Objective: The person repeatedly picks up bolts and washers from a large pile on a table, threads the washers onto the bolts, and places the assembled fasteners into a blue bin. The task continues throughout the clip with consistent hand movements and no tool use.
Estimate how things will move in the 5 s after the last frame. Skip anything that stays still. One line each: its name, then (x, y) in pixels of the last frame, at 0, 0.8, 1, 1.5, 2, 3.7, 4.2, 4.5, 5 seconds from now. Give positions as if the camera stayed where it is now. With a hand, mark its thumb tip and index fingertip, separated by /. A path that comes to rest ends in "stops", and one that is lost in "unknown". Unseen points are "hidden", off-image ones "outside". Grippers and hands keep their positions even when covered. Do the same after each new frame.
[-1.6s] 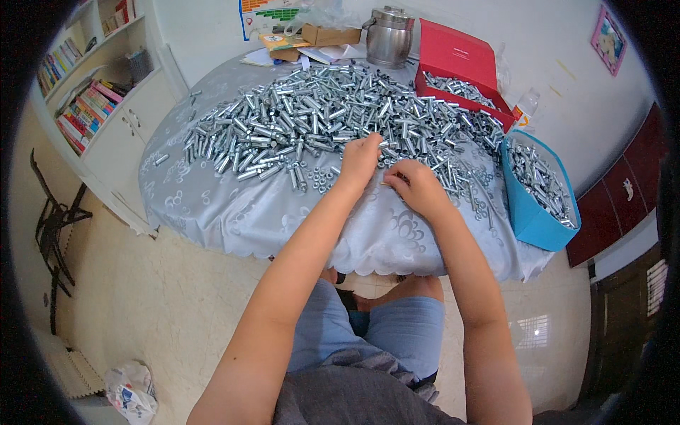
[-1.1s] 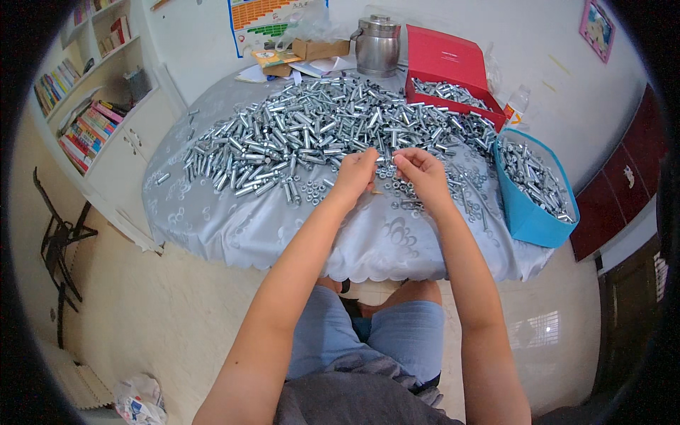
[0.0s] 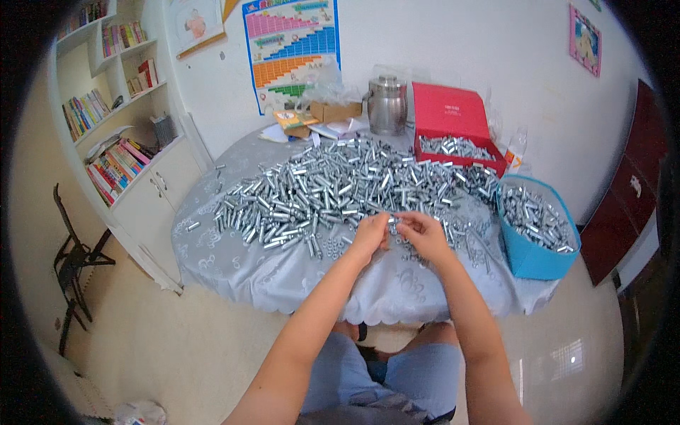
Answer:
right hand: (399, 227)/(397, 219) (398, 233)/(398, 223) (398, 235)/(399, 223) (400, 236)/(402, 226) (401, 233)/(403, 224) (398, 233)/(403, 229) (399, 231)/(403, 238) (402, 225)/(405, 230) (405, 218)/(406, 237)

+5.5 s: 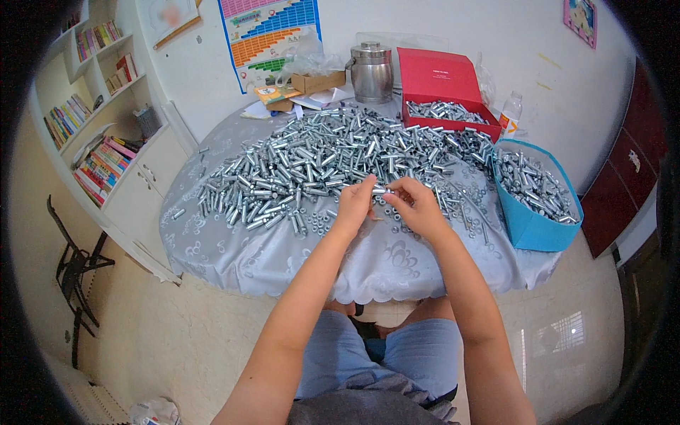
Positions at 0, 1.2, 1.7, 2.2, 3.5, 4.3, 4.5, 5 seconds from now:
silver expansion bolt with sleeve: (380, 191) (394, 246) (386, 270) (385, 272) hidden hidden hidden hidden
small steel hex nut: (390, 191) (395, 256) (385, 276) (384, 279) hidden hidden hidden hidden
left hand: (370, 175)/(370, 202) (400, 234)/(388, 239) (394, 266)/(383, 262) (393, 267)/(385, 265) (370, 190)/(367, 176) (364, 200)/(370, 191) stops
right hand: (388, 196)/(393, 193) (438, 163)/(424, 176) (434, 164)/(423, 180) (432, 166)/(422, 181) (445, 159)/(433, 174) (422, 186)/(430, 186) (415, 196)/(425, 197) (411, 193)/(417, 188)

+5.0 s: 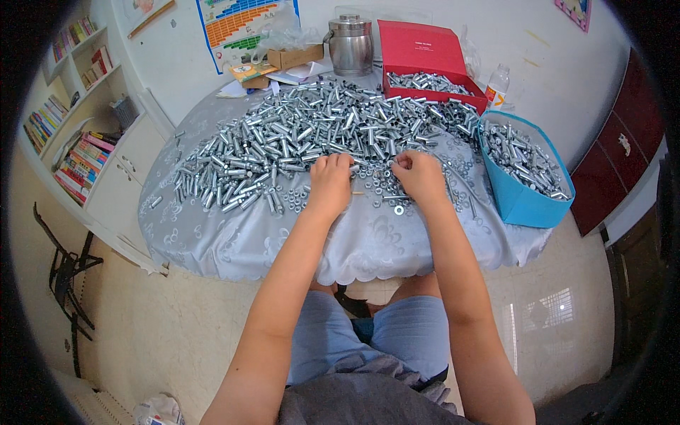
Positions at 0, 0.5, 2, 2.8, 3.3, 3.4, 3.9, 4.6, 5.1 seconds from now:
thin threaded steel bolt: hidden (383, 170) (375, 190) (364, 196) (366, 190) (367, 192) (382, 212) (367, 206) (367, 160)
silver metal sleeve: (345, 163) (350, 153) (354, 158) (351, 151) stops
left hand: (346, 173)/(350, 163) (357, 154)/(354, 143) (364, 160)/(357, 148) (355, 159)/(353, 148) (355, 159)/(353, 149) (356, 159)/(354, 150) (354, 158)/(354, 148) (355, 156)/(355, 148) (353, 150)/(353, 148)
right hand: (393, 165)/(400, 160) (383, 155)/(387, 142) (373, 173)/(381, 144) (361, 189)/(361, 155) (365, 207)/(363, 189) (367, 207)/(365, 189) (386, 199)/(380, 193) (378, 209)/(377, 204) (378, 168)/(378, 165)

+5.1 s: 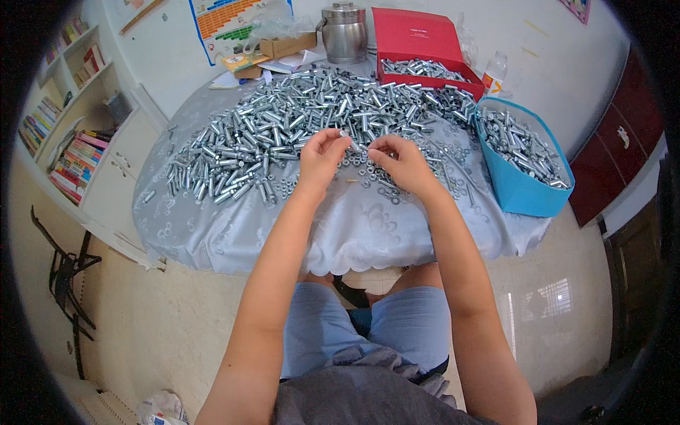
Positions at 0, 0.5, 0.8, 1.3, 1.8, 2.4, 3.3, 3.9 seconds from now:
thin threaded steel bolt: (360, 148) (361, 148) (362, 148) (361, 155) (364, 168) (367, 183) (362, 169) (363, 147)
silver metal sleeve: (345, 136) (349, 138) (350, 145) (356, 155) hidden hidden (354, 171) (360, 147)
left hand: (346, 138)/(346, 136) (352, 141)/(350, 135) (359, 149)/(355, 139) (370, 164)/(363, 154) (367, 173)/(360, 160) (369, 168)/(364, 162) (374, 183)/(368, 172) (352, 135)/(349, 163)
right hand: (372, 155)/(372, 152) (369, 158)/(369, 155) (371, 154)/(370, 139) (367, 154)/(366, 148) (358, 165)/(363, 154) (368, 153)/(371, 150) (366, 168)/(367, 165) (372, 145)/(376, 155)

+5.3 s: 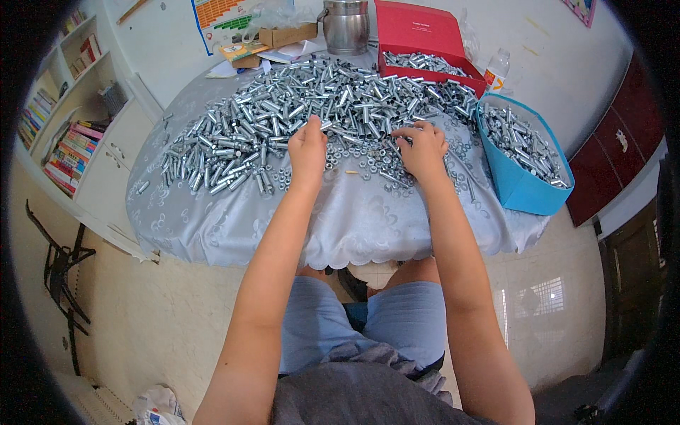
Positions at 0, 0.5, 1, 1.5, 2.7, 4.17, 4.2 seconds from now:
thin threaded steel bolt: (313, 116) hidden hidden hidden (358, 139) stops
silver metal sleeve: (313, 119) hidden hidden hidden (355, 139) stops
small steel washer: hidden hidden hidden (384, 145) (368, 138) stops
left hand: (314, 116)/(321, 142) (319, 117)/(326, 141) (325, 119)/(331, 143) (331, 121)/(333, 145) (351, 128)/(343, 150) (355, 127)/(347, 151) (355, 127)/(348, 151)
right hand: (400, 143)/(397, 136) (395, 148)/(387, 142) (393, 147)/(394, 144) (386, 147)/(392, 142) (372, 142)/(371, 140) stops

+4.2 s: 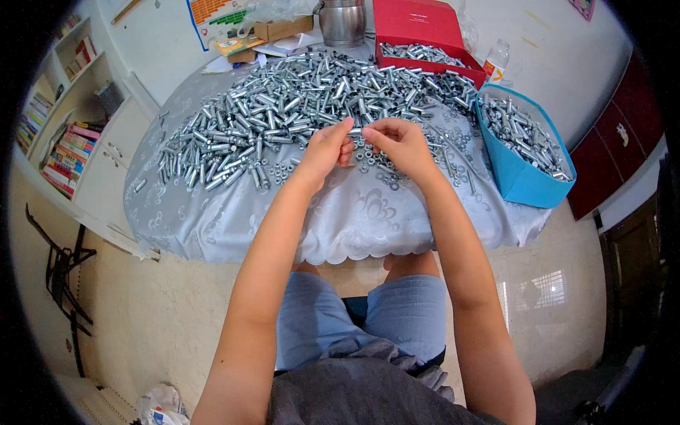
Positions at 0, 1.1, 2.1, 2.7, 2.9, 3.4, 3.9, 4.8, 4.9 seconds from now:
thin threaded steel bolt: (356, 131) (330, 118) (341, 124) (356, 130) (356, 130) (356, 133) (337, 121) (363, 133) (363, 134)
silver metal sleeve: (353, 131) (328, 119) (339, 124) (353, 130) (352, 130) (353, 133) (335, 122) (358, 134) (358, 134)
small steel washer: hidden (367, 151) (368, 133) (368, 128) (367, 129) (362, 132) hidden hidden hidden
small steel hex nut: hidden hidden hidden hidden hidden hidden (375, 176) (373, 134) (373, 135)
left hand: (352, 119)/(345, 143) (322, 110)/(316, 135) (336, 115)/(330, 137) (348, 120)/(340, 139) (348, 118)/(339, 140) (350, 121)/(340, 140) (331, 113)/(325, 134) (353, 120)/(341, 143) (353, 121)/(343, 143)
right hand: (367, 132)/(365, 133) (379, 154)/(372, 150) (369, 137)/(371, 134) (369, 128)/(369, 131) (370, 128)/(372, 130) (364, 136)/(365, 133) (383, 184)/(384, 166) (375, 137)/(375, 137) (375, 136)/(375, 136)

